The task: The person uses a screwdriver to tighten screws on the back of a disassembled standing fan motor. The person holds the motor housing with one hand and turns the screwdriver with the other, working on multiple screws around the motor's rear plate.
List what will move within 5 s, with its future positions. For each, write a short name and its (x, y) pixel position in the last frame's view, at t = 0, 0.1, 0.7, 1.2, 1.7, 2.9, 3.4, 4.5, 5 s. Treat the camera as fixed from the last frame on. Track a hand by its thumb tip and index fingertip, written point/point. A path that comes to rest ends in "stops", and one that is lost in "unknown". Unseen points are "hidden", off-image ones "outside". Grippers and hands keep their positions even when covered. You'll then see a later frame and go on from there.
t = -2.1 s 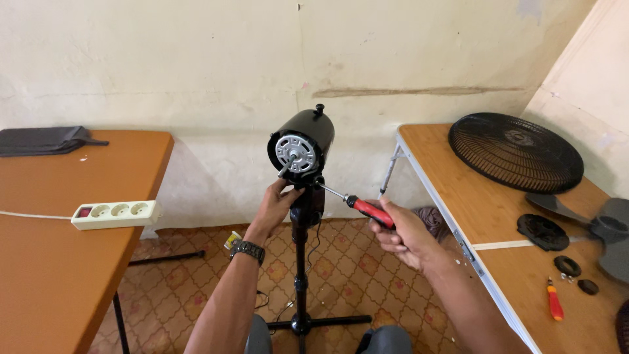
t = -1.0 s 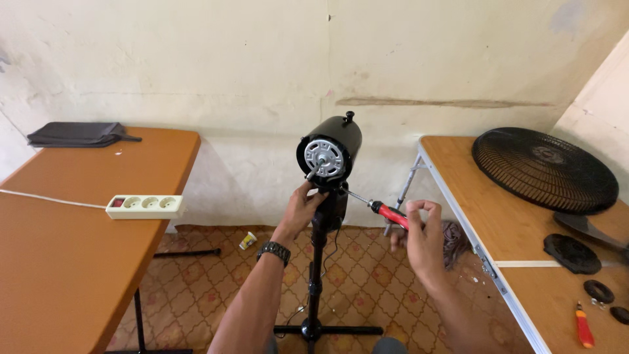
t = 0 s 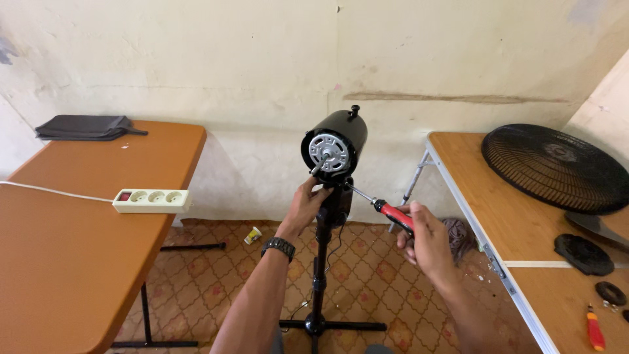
right hand: (415, 207)/(397, 212) (410, 209)/(395, 213) (396, 215)/(411, 187) (383, 225)/(387, 218) (394, 210)/(406, 185) (393, 207)/(372, 222) (384, 217)/(383, 198) (386, 222)/(386, 187) (406, 204)/(394, 230)

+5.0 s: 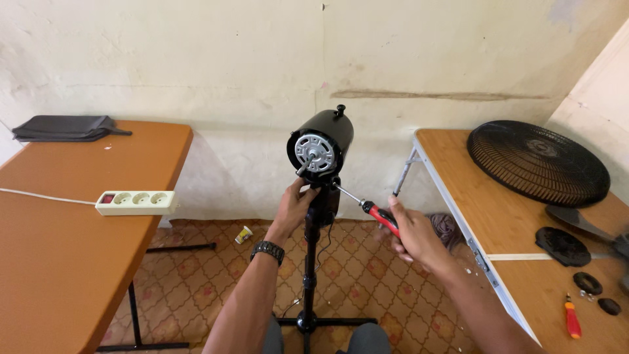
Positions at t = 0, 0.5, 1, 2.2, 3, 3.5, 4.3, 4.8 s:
right hand: (393, 203)/(382, 229) (371, 218)/(388, 209) (381, 203)/(387, 232) (374, 213)/(385, 225) (384, 209)/(378, 221) (378, 215)/(369, 201) (367, 212)/(364, 197) (377, 209)/(367, 215)

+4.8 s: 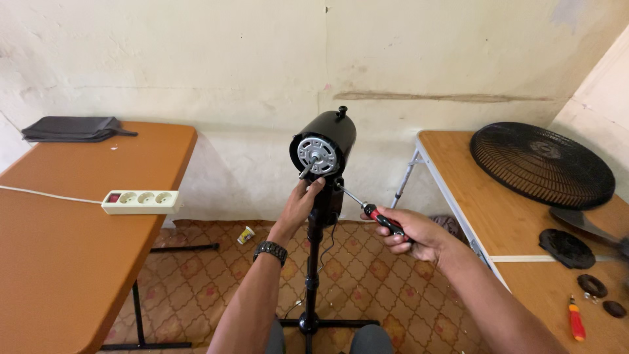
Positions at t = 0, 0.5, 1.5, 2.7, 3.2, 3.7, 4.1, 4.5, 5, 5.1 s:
red and black screwdriver: (374, 214) (373, 210) (376, 215) (372, 217) (375, 214) (379, 208) (380, 209) (382, 208) stops
right hand: (379, 210)/(369, 216) (373, 210)/(375, 199) (375, 206)/(368, 223) (384, 212)/(379, 221) (374, 222)/(376, 212) (393, 213)/(394, 204) (397, 206)/(397, 208) (405, 206)/(401, 205) (393, 214)/(406, 200) (396, 216)/(408, 202)

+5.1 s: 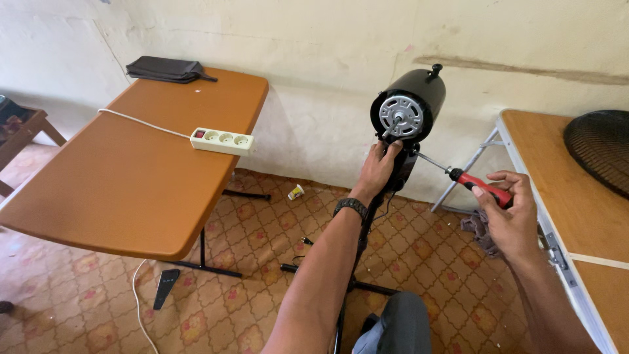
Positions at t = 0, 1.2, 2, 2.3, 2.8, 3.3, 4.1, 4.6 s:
right hand: (478, 192)/(494, 179) (483, 185)/(488, 183) (484, 185)/(490, 177) (478, 193)/(498, 170) (506, 177)/(493, 178) (469, 200)/(476, 185) (449, 193)/(452, 176) (459, 193)/(458, 173)

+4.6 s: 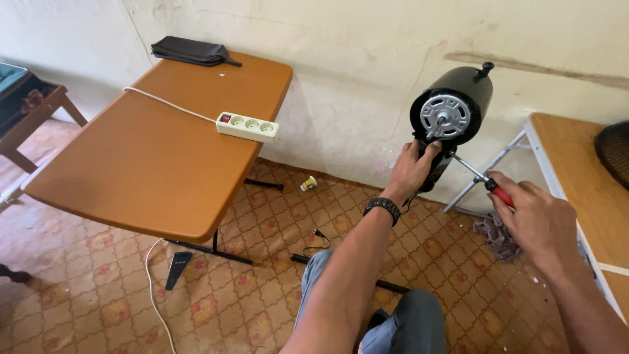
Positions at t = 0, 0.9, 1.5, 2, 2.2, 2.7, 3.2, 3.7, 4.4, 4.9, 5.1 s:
red and black screwdriver: (496, 190) (485, 204) (487, 203) (485, 201) (487, 201) (485, 200) (492, 197) (486, 197) (499, 187) (489, 199) (490, 192)
black standing fan with exposed motor: (448, 127) (448, 134) (451, 134) (451, 134) (451, 133) (449, 133) (443, 132) (435, 130) stops
left hand: (437, 144)/(426, 143) (438, 152)/(423, 147) (439, 152)/(426, 149) (440, 151)/(423, 147) (439, 151)/(423, 146) (438, 151)/(426, 150) (433, 150)/(420, 150) (427, 148)/(418, 153) (430, 147)/(420, 151) stops
right hand: (491, 199)/(492, 179) (478, 210)/(481, 188) (478, 211)/(484, 191) (478, 211)/(482, 187) (478, 210)/(484, 188) (489, 207)/(482, 186) (510, 184)/(491, 193) (489, 195)/(488, 215) (503, 193)/(506, 185) (492, 194)/(484, 208) (478, 200)/(500, 183)

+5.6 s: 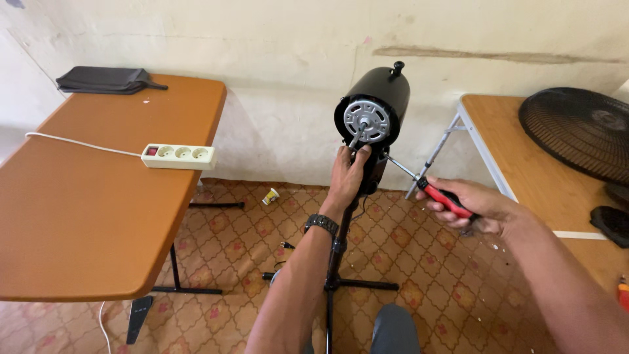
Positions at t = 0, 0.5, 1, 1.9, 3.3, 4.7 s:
red and black screwdriver: (429, 190) (427, 176) (427, 190) (432, 184) (431, 187) (432, 173)
right hand: (429, 176)/(419, 199) (425, 185)/(436, 165) (428, 177)/(423, 194) (435, 173)/(426, 194) (430, 182)/(436, 208) (431, 187)/(434, 165)

